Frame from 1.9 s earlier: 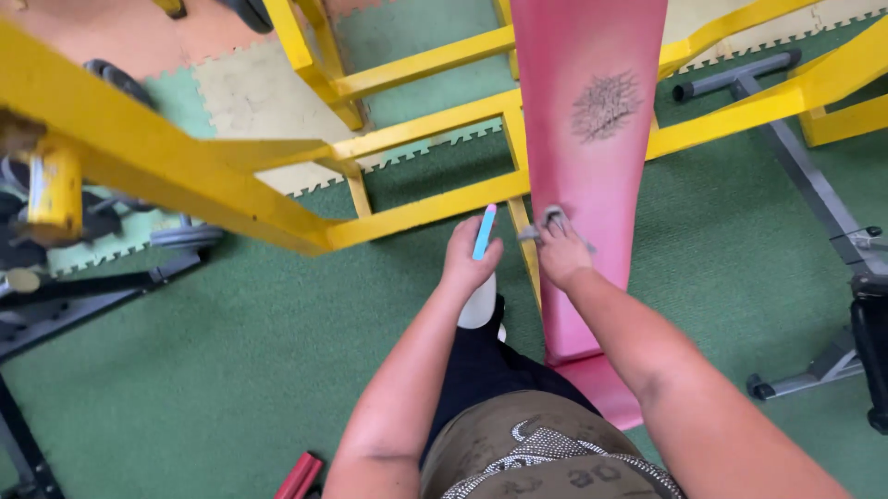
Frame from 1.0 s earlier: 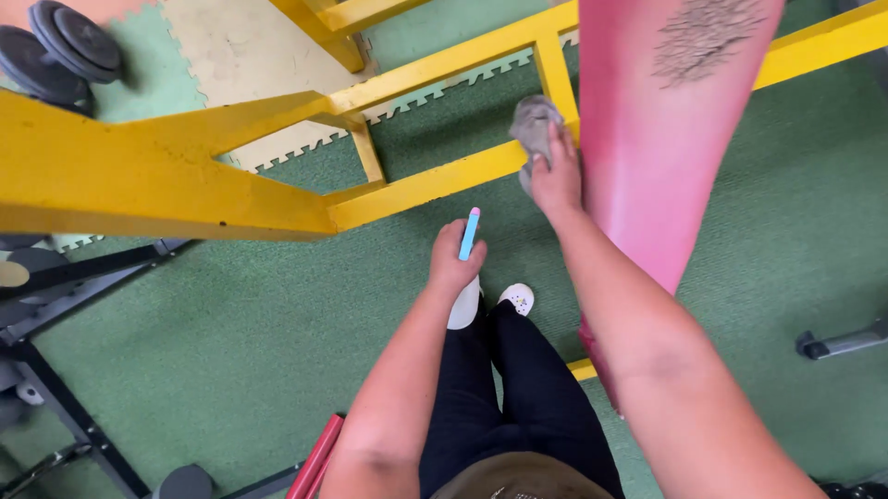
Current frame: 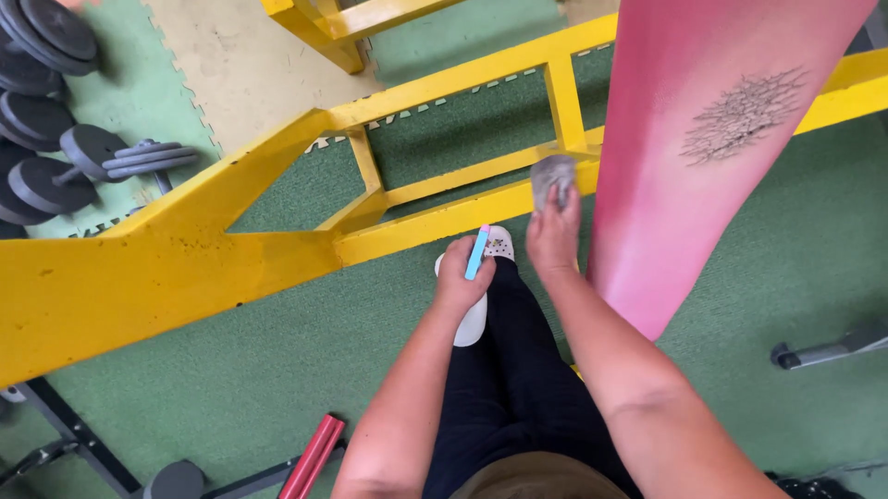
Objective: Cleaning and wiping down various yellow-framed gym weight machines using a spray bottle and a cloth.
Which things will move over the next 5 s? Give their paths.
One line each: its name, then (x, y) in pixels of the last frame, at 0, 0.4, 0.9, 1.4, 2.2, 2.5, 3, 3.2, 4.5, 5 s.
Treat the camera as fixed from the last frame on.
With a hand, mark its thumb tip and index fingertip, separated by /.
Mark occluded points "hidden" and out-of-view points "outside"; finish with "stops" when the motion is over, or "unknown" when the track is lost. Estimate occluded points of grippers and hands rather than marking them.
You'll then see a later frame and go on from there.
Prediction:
spray bottle with blue trigger head: (472, 286) (466, 284) (444, 305) (350, 343) (351, 334) (335, 353) (307, 381) (281, 415) (309, 333) (198, 468)
gray cleaning cloth: (552, 180) (553, 188) (566, 183) (361, 239) (469, 210) (341, 240) (297, 240) (245, 248) (227, 169) outside
left hand: (489, 261)/(483, 246) (479, 255)/(472, 241) (452, 277)/(444, 266) (355, 315)/(348, 300) (360, 303)/(355, 291) (337, 326)/(330, 316) (301, 350)/(288, 335) (270, 384)/(258, 367) (304, 302)/(280, 282) (180, 433)/(142, 412)
right hand: (537, 213)/(556, 180) (549, 221)/(561, 185) (545, 207)/(574, 182) (367, 280)/(365, 242) (463, 240)/(463, 220) (349, 249)/(346, 230) (298, 260)/(295, 235) (242, 270)/(230, 237) (233, 192)/(226, 178) outside

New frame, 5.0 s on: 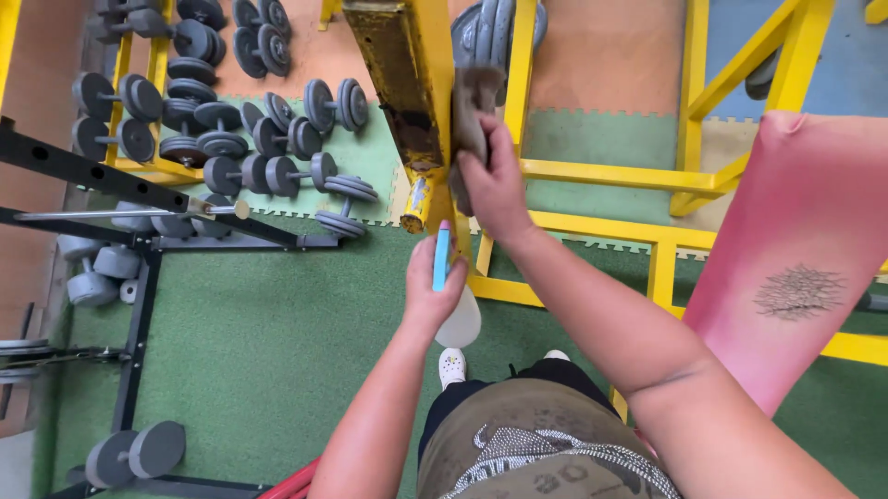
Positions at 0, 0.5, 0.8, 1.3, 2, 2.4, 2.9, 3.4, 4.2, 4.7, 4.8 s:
spray bottle with blue trigger head: (450, 286) (428, 302) (429, 289) (389, 303) (412, 317) (417, 336) (387, 317) (370, 288) (321, 226) (324, 231) (326, 233)
gray cleaning cloth: (473, 118) (479, 207) (469, 126) (442, 241) (455, 260) (464, 300) (407, 217) (382, 193) (387, 183) (429, 196) (422, 190)
left hand: (460, 261)/(450, 243) (443, 280)/(435, 262) (446, 263)/(441, 242) (405, 282)/(404, 266) (429, 300)/(428, 286) (432, 319)/(428, 305) (399, 293)/(395, 276) (387, 267)/(385, 249) (344, 222)/(359, 198) (347, 225)/(362, 200) (348, 231)/(358, 210)
right hand: (463, 155)/(470, 126) (472, 220)/(475, 200) (461, 157)/(472, 116) (439, 256)/(440, 233) (441, 278)/(446, 260) (460, 301)/(469, 290) (445, 212)/(434, 203) (400, 240)/(397, 201) (374, 216)/(372, 202) (434, 190)/(442, 183) (427, 188)/(437, 182)

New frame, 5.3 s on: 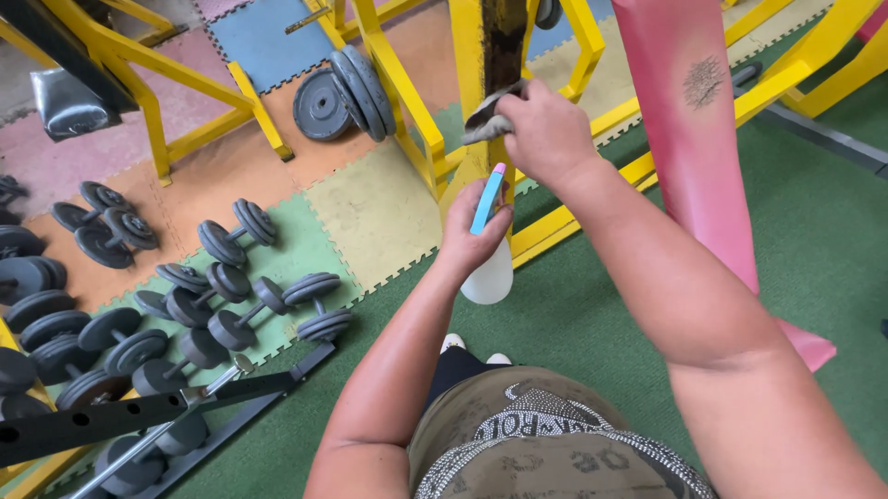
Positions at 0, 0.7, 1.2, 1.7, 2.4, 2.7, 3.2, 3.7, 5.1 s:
spray bottle with blue trigger head: (487, 237) (463, 204) (411, 145) (399, 127) (381, 134) (384, 134) (373, 148) (389, 134) (395, 70)
gray cleaning cloth: (491, 116) (498, 117) (489, 117) outside outside outside (466, 191) (510, 62) (513, 121)
left hand: (509, 211)/(500, 201) (486, 180)/(480, 162) (439, 131)/(443, 113) (424, 117)/(429, 98) (406, 124)/(414, 105) (409, 122)/(413, 109) (398, 141)/(405, 126) (415, 123)/(424, 101) (425, 68)/(439, 47)
right hand: (511, 130)/(505, 116) (520, 144)/(506, 126) (513, 136)/(500, 121) (450, 20)/outside (447, 13)/outside (431, 50)/(432, 23) (457, 216)/(459, 197) (483, 112)/(483, 72) (509, 106)/(528, 108)

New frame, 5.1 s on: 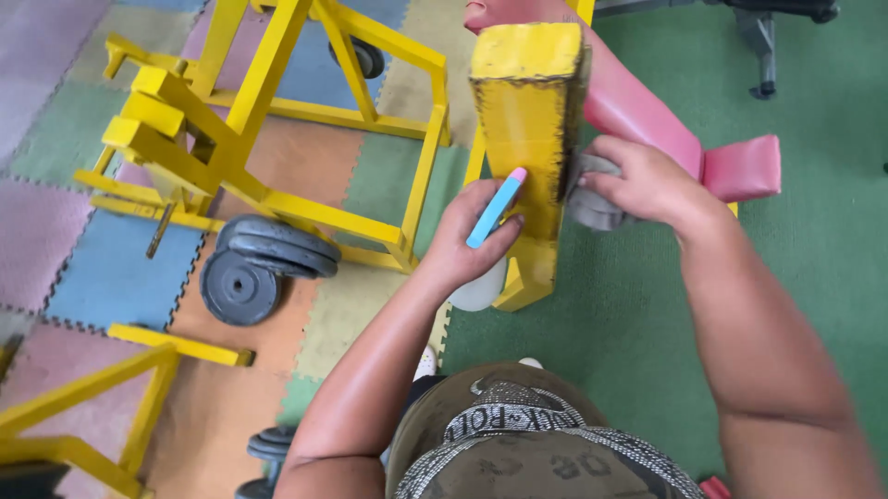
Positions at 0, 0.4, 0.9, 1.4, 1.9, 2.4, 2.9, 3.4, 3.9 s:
spray bottle with blue trigger head: (486, 244) (441, 208) (391, 179) (382, 181) (390, 197) (396, 207) (399, 226) (293, 197) (157, 160)
gray cleaning cloth: (594, 194) (608, 104) (462, 70) (454, 87) (504, 70) (514, 181) (499, 224) (415, 275) (147, 77)
left hand: (518, 221)/(515, 193) (479, 199)/(486, 166) (426, 168)/(432, 138) (414, 165)/(418, 133) (418, 176)/(418, 148) (420, 193)/(423, 167) (424, 222)/(434, 205) (309, 194)/(316, 175) (171, 145)/(157, 129)
right hand: (586, 186)/(591, 173) (634, 88)/(665, 47) (467, 62)/(496, 40) (476, 100)/(486, 46) (446, 121)/(433, 77) (479, 223)/(491, 193) (465, 244)/(475, 227) (414, 259)/(420, 252) (155, 79)/(149, 61)

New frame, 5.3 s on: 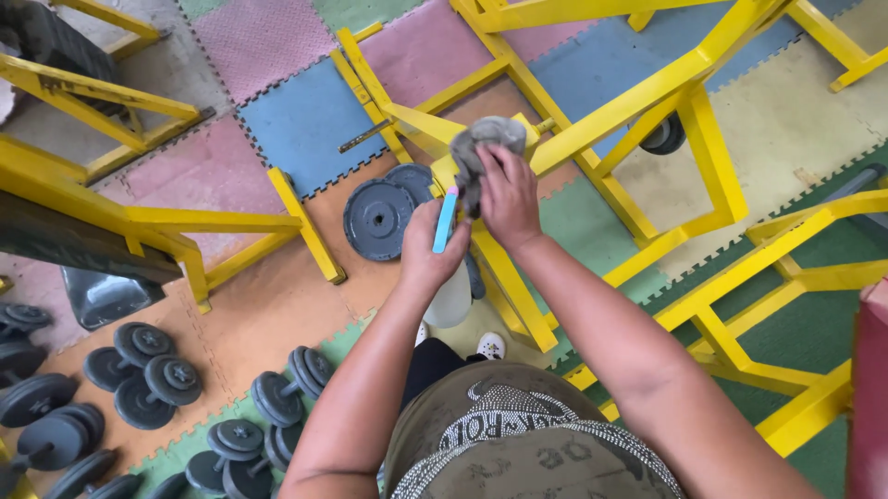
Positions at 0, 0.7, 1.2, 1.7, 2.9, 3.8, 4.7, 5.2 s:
spray bottle with blue trigger head: (445, 258) (388, 205) (381, 190) (375, 187) (385, 208) (430, 227) (415, 212) (420, 219)
gray cleaning cloth: (484, 152) (487, 145) (504, 201) (445, 147) (448, 140) (500, 185) (540, 148) (544, 163)
left hand: (466, 226)/(454, 215) (417, 185)/(412, 174) (412, 179)/(417, 165) (406, 177)/(407, 165) (415, 188)/(410, 179) (451, 207)/(451, 178) (446, 201)/(449, 181) (453, 219)/(457, 202)
right hand: (484, 183)/(478, 152) (489, 175)/(484, 140) (511, 214)/(523, 191) (432, 172)/(440, 146) (445, 178)/(446, 142) (500, 218)/(497, 184) (543, 189)/(548, 147) (531, 195)/(536, 170)

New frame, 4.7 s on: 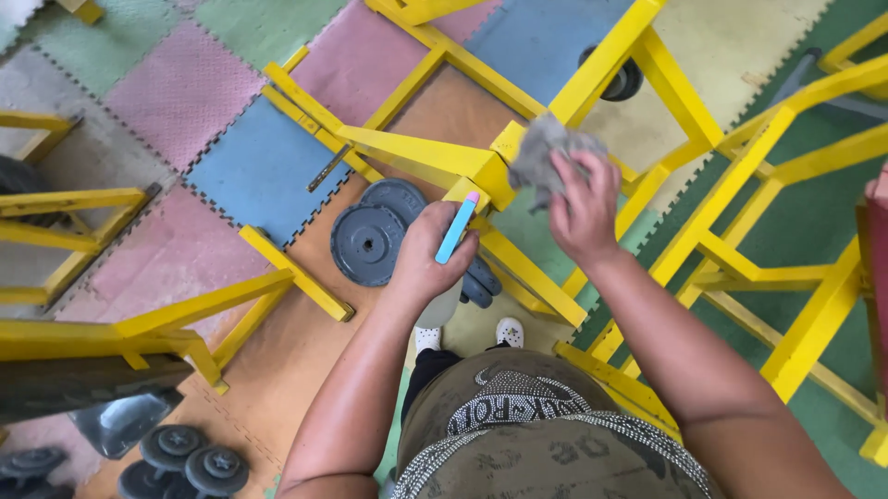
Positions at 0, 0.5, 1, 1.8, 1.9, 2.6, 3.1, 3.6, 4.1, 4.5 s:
spray bottle with blue trigger head: (445, 259) (452, 264) (500, 261) (504, 273) (501, 275) (492, 302) (483, 292) (478, 286) (470, 280) (476, 279)
gray cleaning cloth: (547, 155) (547, 163) (537, 168) (516, 195) (505, 210) (542, 207) (495, 226) (504, 211) (498, 220) (537, 264)
left hand: (474, 239)/(469, 217) (487, 256)/(483, 235) (517, 250)/(516, 226) (512, 258)/(502, 239) (507, 262)/(497, 244) (492, 292)/(483, 270) (489, 284)/(480, 264) (483, 284)/(481, 262) (477, 280)/(476, 257) (482, 278)/(480, 263)
right hand: (559, 193)/(556, 153) (542, 199)/(541, 173) (524, 191)/(534, 173) (503, 212)/(513, 196) (495, 224)/(500, 205) (541, 225)/(544, 205) (483, 234)/(495, 221) (483, 225)/(498, 217) (479, 233)/(487, 223) (513, 276)/(531, 264)

